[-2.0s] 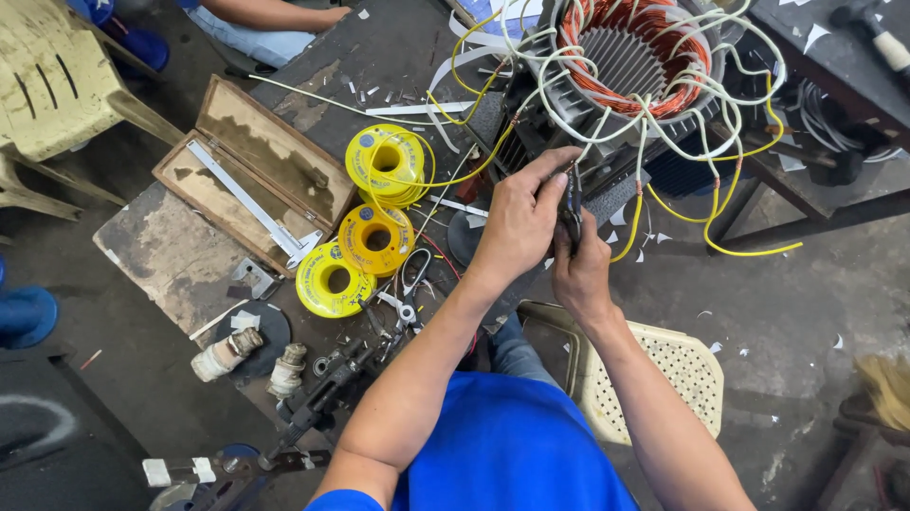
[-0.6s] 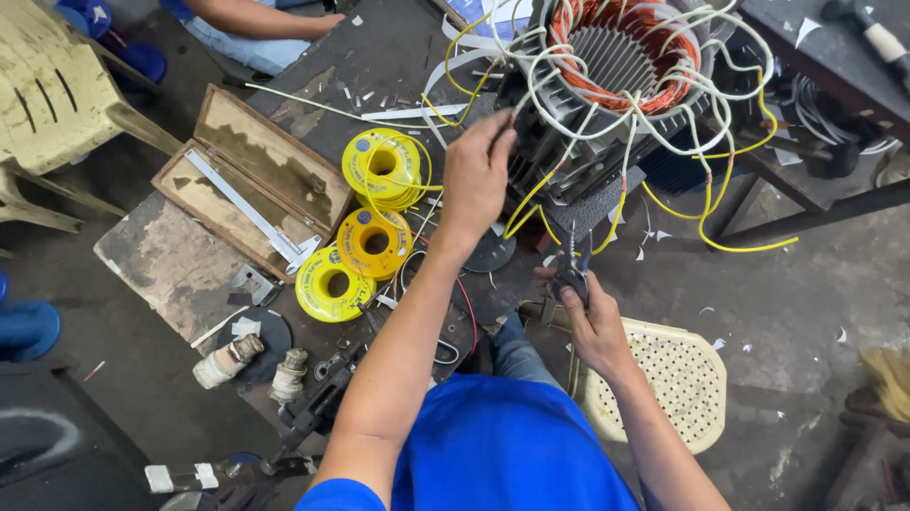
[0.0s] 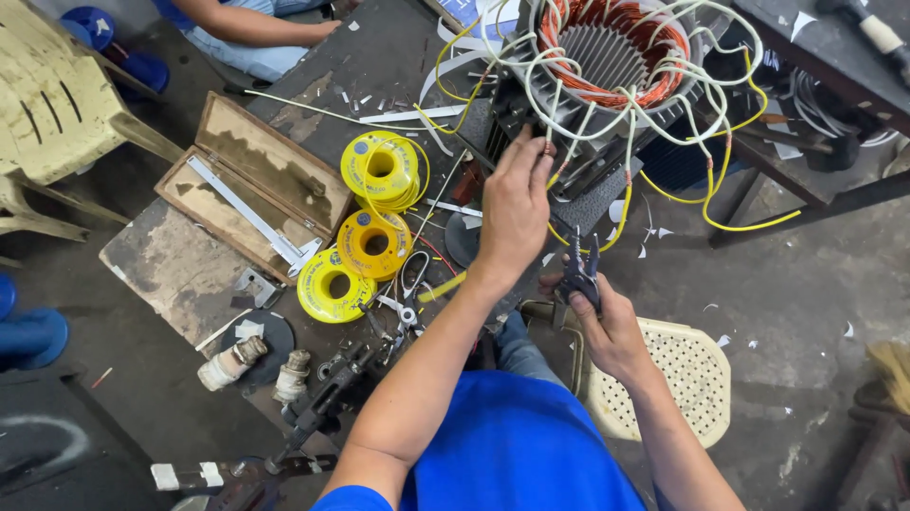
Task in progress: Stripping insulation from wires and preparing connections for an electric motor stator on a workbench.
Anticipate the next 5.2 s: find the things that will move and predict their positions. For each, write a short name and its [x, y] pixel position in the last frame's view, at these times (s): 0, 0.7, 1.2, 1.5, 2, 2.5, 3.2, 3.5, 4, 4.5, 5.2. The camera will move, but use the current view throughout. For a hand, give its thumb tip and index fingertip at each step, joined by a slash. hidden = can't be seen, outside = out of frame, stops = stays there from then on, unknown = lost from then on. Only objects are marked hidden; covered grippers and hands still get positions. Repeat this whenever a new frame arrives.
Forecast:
black-handled pliers: [580, 277] [579, 245] [586, 207] [581, 204] [584, 200] [583, 202] [593, 259] [600, 225] [571, 212] [560, 203] [561, 201]
yellow lead wire with white sleeve: [546, 148] [556, 170] [557, 172] [556, 173] [556, 173] [552, 174] [570, 180] [566, 178] [545, 173] [540, 164] [540, 161]
left hand: [543, 153]/[550, 140] [551, 177]/[562, 168] [553, 178]/[561, 167] [553, 178]/[562, 171] [551, 179]/[559, 176] [550, 176]/[562, 169] [553, 178]/[557, 162] [563, 192]/[566, 179] [539, 177]/[553, 179] [532, 165]/[548, 174] [538, 171]/[550, 180]
right hand: [566, 290]/[553, 276] [571, 262]/[569, 256] [580, 233]/[577, 203] [576, 226]/[574, 191] [580, 224]/[579, 188] [585, 223]/[582, 196] [582, 278]/[573, 265] [598, 246]/[594, 223] [566, 235]/[560, 212] [554, 223]/[551, 205] [556, 221]/[550, 214]

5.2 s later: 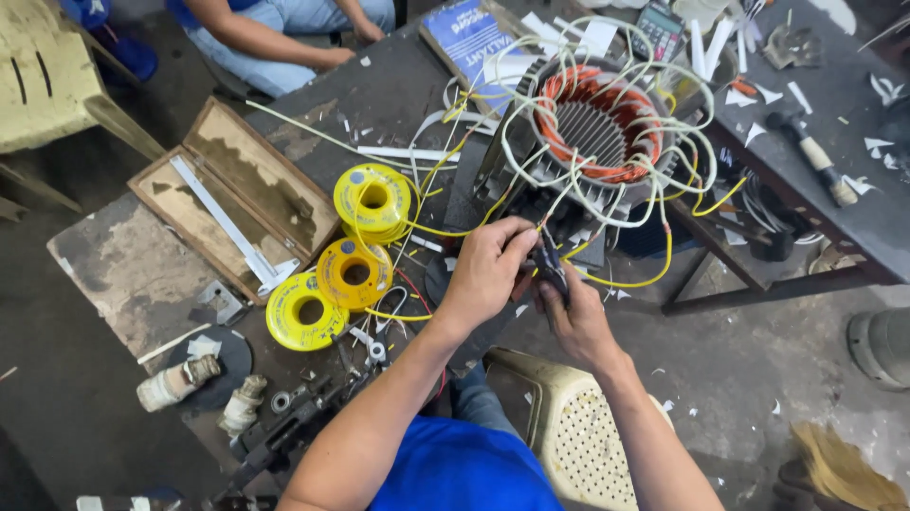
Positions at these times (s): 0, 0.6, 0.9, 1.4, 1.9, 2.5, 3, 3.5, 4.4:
black-handled pliers: [549, 265] [548, 270] [553, 317] [535, 352] [527, 359] [527, 362] [524, 367] [618, 373] [566, 281]
yellow lead wire with white sleeve: [539, 229] [545, 235] [554, 230] [563, 229] [566, 233] [656, 255] stops
yellow lead wire with white sleeve: [502, 199] [502, 199] [502, 199] [502, 199] [502, 199] [502, 199] [511, 214] [556, 243] [545, 242]
left hand: [536, 238]/[546, 247] [533, 237]/[544, 242] [537, 238]/[549, 236] [540, 237]/[549, 231] [541, 230]/[539, 236] [488, 207]/[493, 190] [523, 211]/[518, 189] [556, 255]/[558, 225] [542, 248]/[549, 248]
right hand: [542, 284]/[537, 276] [534, 289]/[531, 265] [544, 334]/[528, 319] [528, 375]/[512, 365] [522, 381]/[507, 376] [521, 383]/[506, 380] [521, 388]/[506, 381] [600, 381]/[596, 352] [561, 308]/[551, 273]

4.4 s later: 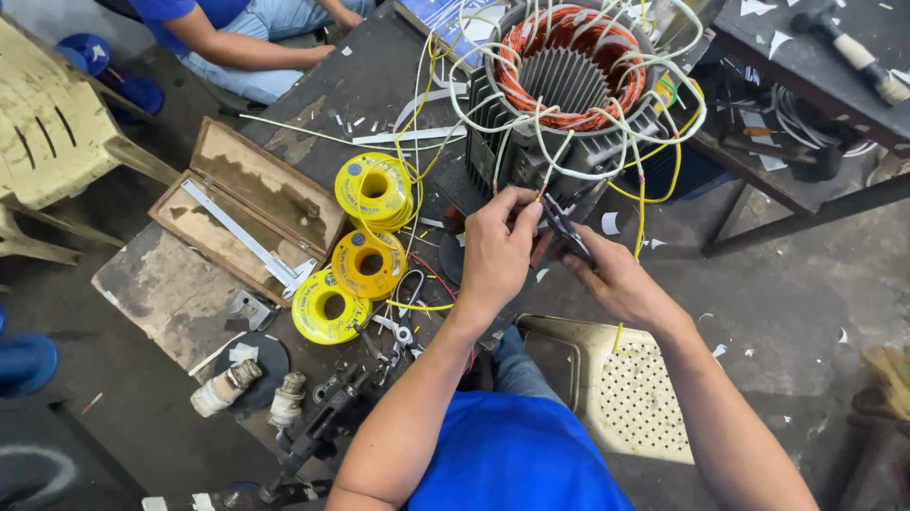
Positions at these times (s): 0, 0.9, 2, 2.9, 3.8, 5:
black-handled pliers: [569, 234] [580, 230] [583, 223] [584, 236] [544, 259] [520, 222]
yellow lead wire with white sleeve: [539, 197] [539, 198] [541, 196] [548, 199] [585, 205] [585, 205]
yellow lead wire with white sleeve: [495, 189] [495, 189] [495, 189] [495, 189] [474, 192] [465, 195]
left hand: [536, 204]/[543, 203] [536, 204]/[547, 204] [539, 200]/[548, 199] [511, 211]/[525, 208] [480, 199]/[489, 192] [482, 203]/[489, 202]
right hand: [567, 262]/[552, 228] [578, 244]/[568, 216] [580, 241]/[569, 210] [575, 265]/[567, 217] [537, 283]/[528, 252] [522, 251]/[513, 216]

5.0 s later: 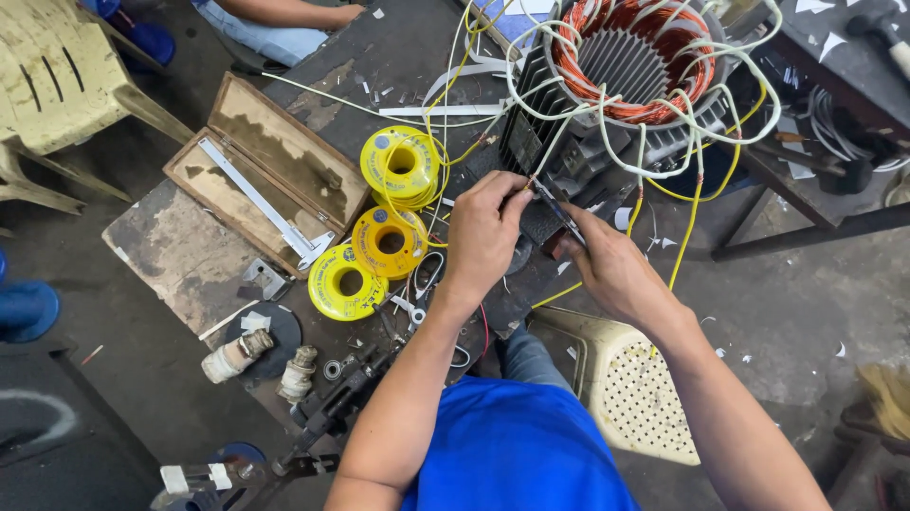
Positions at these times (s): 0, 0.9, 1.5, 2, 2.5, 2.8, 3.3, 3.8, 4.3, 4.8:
black-handled pliers: [560, 213] [570, 218] [579, 264] [569, 342] [560, 348] [556, 357] [561, 353] [554, 354] [568, 277] [540, 232]
yellow lead wire with white sleeve: [529, 183] [534, 185] [535, 189] [543, 200] [534, 189] [539, 198] stops
yellow lead wire with white sleeve: [478, 142] [478, 142] [478, 142] [478, 142] [478, 142] [471, 152] [512, 191] stops
left hand: [526, 189]/[533, 189] [530, 192]/[535, 193] [538, 193]/[541, 178] [546, 191]/[564, 192] [530, 192]/[536, 184] [465, 156]/[465, 133] [506, 199]/[517, 191] [509, 200]/[520, 204] [500, 199]/[508, 194] [500, 197]/[506, 194]
right hand: [560, 244]/[553, 205] [574, 244]/[567, 203] [580, 292]/[564, 256] [567, 362]/[550, 358] [560, 370]/[546, 363] [556, 379]/[544, 368] [560, 375]/[545, 373] [555, 376]/[538, 363] [575, 312]/[565, 276] [557, 260]/[554, 228]

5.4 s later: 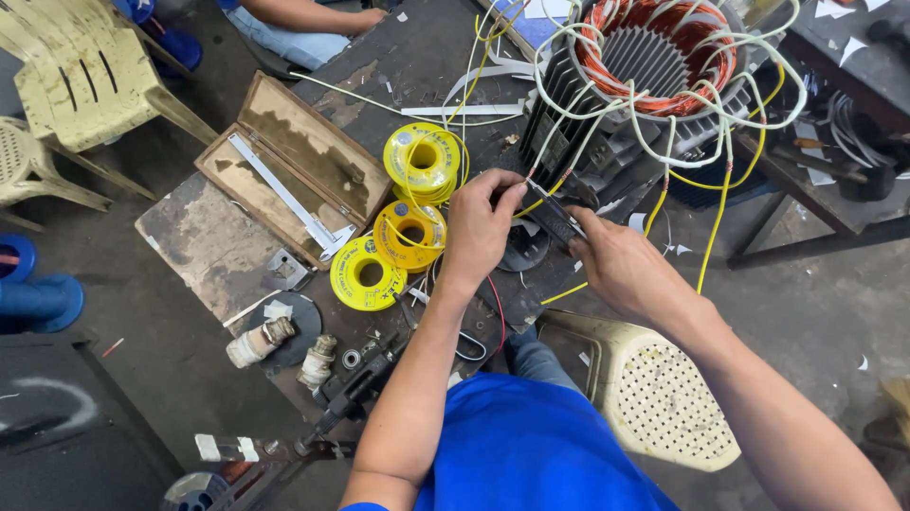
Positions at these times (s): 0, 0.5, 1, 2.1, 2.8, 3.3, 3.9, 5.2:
black-handled pliers: [559, 220] [570, 224] [586, 272] [601, 325] [609, 316] [585, 302] [591, 304] [579, 288]
motor stator with copper windings: [647, 65] [647, 65] [647, 65] [643, 80] [647, 98] stops
yellow lead wire with white sleeve: [526, 180] [525, 176] [527, 141] [517, 151] hidden hidden hidden hidden
yellow lead wire with white sleeve: hidden hidden hidden [442, 119] [548, 265] [547, 277] [543, 268] [538, 265]
left hand: [522, 183]/[526, 184] [521, 179]/[529, 172] [539, 151]/[527, 141] [457, 134]/[438, 103] [552, 273]/[563, 267] [544, 286]/[557, 282] [542, 273]/[552, 258] [539, 270]/[542, 264]
right hand: [576, 244]/[570, 216] [579, 252]/[570, 220] [592, 305]/[580, 274] [599, 345]/[586, 340] [602, 337]/[592, 304] [583, 324]/[572, 288] [586, 325]/[578, 288] [579, 311]/[567, 275]

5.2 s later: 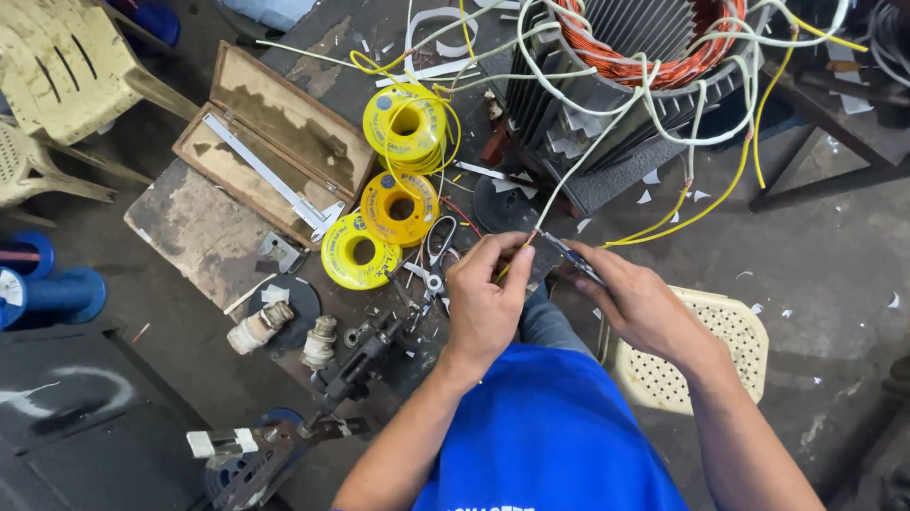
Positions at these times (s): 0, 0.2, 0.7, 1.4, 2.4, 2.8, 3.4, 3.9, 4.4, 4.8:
black-handled pliers: [576, 260] [570, 263] [581, 264] [570, 260] [567, 263] [561, 258] [566, 305] [604, 295] [570, 279] [555, 272]
yellow lead wire with white sleeve: hidden hidden hidden hidden hidden [454, 93] [476, 92] [545, 266] [512, 261] [515, 264]
left hand: [528, 246]/[531, 238] [527, 247]/[531, 237] [522, 249]/[535, 233] [526, 251]/[517, 227] [527, 248]/[530, 244] [524, 243]/[527, 249] [498, 118]/[485, 89] [536, 244]/[574, 258] [508, 268]/[522, 260] [511, 269]/[530, 269]
right hand: [576, 284]/[562, 245] [569, 287]/[554, 249] [581, 289]/[569, 251] [569, 284]/[554, 245] [568, 281]/[560, 247] [562, 280]/[556, 242] [571, 330]/[562, 294] [601, 315]/[591, 277] [571, 300]/[552, 258] [551, 292]/[530, 252]

